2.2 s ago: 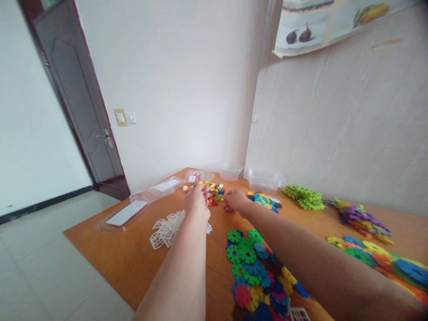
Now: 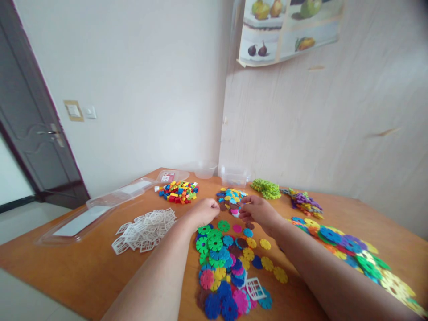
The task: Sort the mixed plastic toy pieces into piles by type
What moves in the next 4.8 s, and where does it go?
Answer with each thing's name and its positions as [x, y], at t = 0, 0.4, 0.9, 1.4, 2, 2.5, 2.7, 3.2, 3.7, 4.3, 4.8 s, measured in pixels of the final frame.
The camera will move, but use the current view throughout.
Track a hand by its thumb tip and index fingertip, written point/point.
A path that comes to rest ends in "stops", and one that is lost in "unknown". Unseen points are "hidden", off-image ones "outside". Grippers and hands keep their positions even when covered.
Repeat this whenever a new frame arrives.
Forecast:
large green flower disc: [223, 226] [223, 226] [225, 226] [231, 225] [301, 221] hidden hidden hidden hidden hidden hidden
large green flower disc: [214, 235] [214, 235] [214, 235] [214, 235] [214, 235] [214, 235] [214, 235] [206, 229] [212, 225] [300, 230] hidden
left hand: [218, 214]/[220, 215] [218, 218]/[222, 217] [221, 219]/[226, 216] [220, 219]/[224, 216] [220, 215]/[221, 214] [218, 213]/[220, 213] [217, 214]/[219, 214] [208, 212]/[210, 214] [210, 216]/[209, 220] [216, 217]/[215, 218] [219, 217]/[217, 220]
right hand: [241, 208]/[240, 203] [224, 229]/[225, 224] [221, 230]/[227, 227] [228, 229]/[230, 222] [302, 219]/[303, 223] [300, 221]/[300, 223] [272, 236]/[269, 238] [206, 232]/[213, 226] [211, 228]/[215, 229] [299, 217]/[307, 227] [265, 238]/[259, 235]

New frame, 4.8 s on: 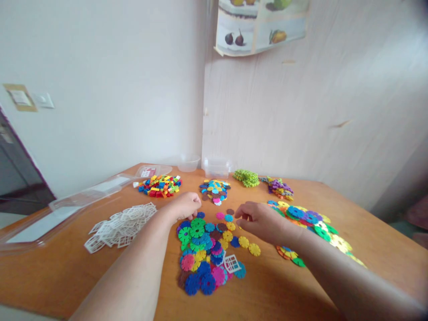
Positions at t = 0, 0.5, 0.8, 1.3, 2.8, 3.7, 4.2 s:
large green flower disc: [197, 230] [197, 230] [197, 226] [272, 211] [265, 218] hidden hidden
large green flower disc: hidden hidden hidden [197, 224] [196, 225] [213, 221] [274, 213]
right hand: [242, 221]/[237, 220] [195, 235]/[199, 224] [199, 228]/[201, 224] [271, 205]/[272, 209] [194, 228]/[201, 222] [217, 214]/[220, 215] [281, 200]/[283, 207]

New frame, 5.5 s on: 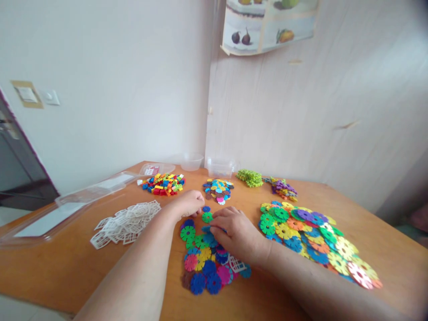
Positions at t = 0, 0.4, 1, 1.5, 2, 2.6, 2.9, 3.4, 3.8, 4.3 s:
large blue flower disc: [210, 234] [265, 204] hidden hidden hidden hidden hidden hidden hidden hidden
small brown flower disc: [234, 211] [234, 211] [234, 211] [234, 210] [215, 196] hidden hidden hidden hidden hidden
small dark blue flower disc: [206, 210] [206, 210] [206, 210] [206, 210] [206, 210] [204, 209] [219, 183] hidden hidden hidden
small pink flower disc: [224, 215] [224, 215] [224, 215] [224, 215] [224, 215] [224, 215] [224, 215] [224, 216] [223, 212] [221, 189]
right hand: [214, 229]/[211, 231] [268, 200]/[272, 209] [248, 208]/[243, 207] [234, 212]/[234, 208] [215, 205]/[216, 204] [207, 212]/[208, 210] [219, 191]/[217, 191] [226, 216]/[229, 213] [225, 214]/[226, 209] [231, 199]/[231, 196]

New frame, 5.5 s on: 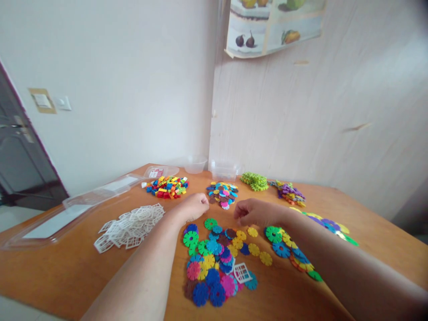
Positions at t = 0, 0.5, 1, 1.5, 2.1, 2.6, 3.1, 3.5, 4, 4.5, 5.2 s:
small yellow flower disc: [252, 232] [252, 232] [252, 232] [245, 222] hidden hidden hidden hidden hidden hidden hidden
small brown flower disc: [231, 233] [231, 233] [231, 233] [231, 233] [232, 231] [234, 220] hidden hidden hidden hidden hidden
small teal flower disc: hidden hidden hidden hidden hidden [228, 227] [228, 227] [228, 227] [228, 227] [228, 226] [223, 215]
left hand: [207, 209]/[208, 209] [207, 209]/[207, 209] [207, 209]/[207, 210] [207, 209]/[207, 209] [206, 209]/[207, 210] [207, 208]/[207, 209] [206, 209]/[207, 210] [205, 209]/[206, 209] [208, 207]/[207, 208] [231, 231]/[230, 227] [224, 212]/[223, 216]
right hand: [242, 225]/[238, 221] [241, 217]/[241, 213] [254, 232]/[250, 224] [246, 223]/[245, 217] [233, 240]/[233, 229] [233, 220]/[235, 224] [246, 208]/[242, 206] [290, 279]/[296, 291] outside [309, 316]/outside [305, 315]/outside

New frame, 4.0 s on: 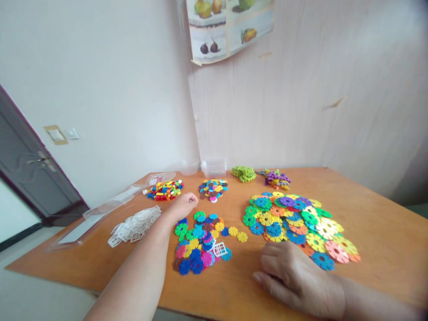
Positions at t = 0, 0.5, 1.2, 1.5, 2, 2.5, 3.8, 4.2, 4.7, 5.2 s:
small teal flower disc: [213, 217] [214, 216] [210, 208] hidden hidden hidden hidden hidden hidden hidden
small yellow flower disc: [219, 226] [219, 226] [219, 226] [219, 226] [219, 226] [219, 226] [220, 224] [219, 222] [212, 196] hidden
left hand: [197, 203]/[197, 205] [215, 220]/[215, 217] [209, 206]/[209, 209] [204, 190]/[205, 191] [204, 209]/[204, 206] [206, 218]/[204, 218] [223, 229]/[221, 221] [224, 221]/[219, 218] [214, 194]/[210, 194] [218, 213]/[215, 210]
right hand: [260, 277]/[270, 287] [262, 273]/[271, 283] [261, 273]/[267, 282] [262, 273]/[269, 281] [261, 272]/[270, 281] [260, 270]/[270, 280] [259, 268]/[269, 277] stops

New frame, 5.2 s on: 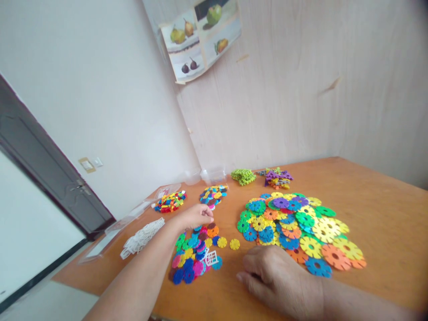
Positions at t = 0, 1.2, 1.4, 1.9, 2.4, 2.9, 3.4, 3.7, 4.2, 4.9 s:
small blue flower disc: hidden hidden hidden hidden hidden hidden [197, 233] [196, 230] [200, 210] hidden
left hand: [214, 221]/[212, 218] [202, 217]/[203, 215] [202, 229]/[201, 224] [197, 219]/[198, 219] [205, 197]/[206, 195] [201, 226]/[201, 222] [198, 231]/[199, 227] [199, 234]/[198, 227] [202, 209]/[200, 207] [203, 225]/[204, 221]

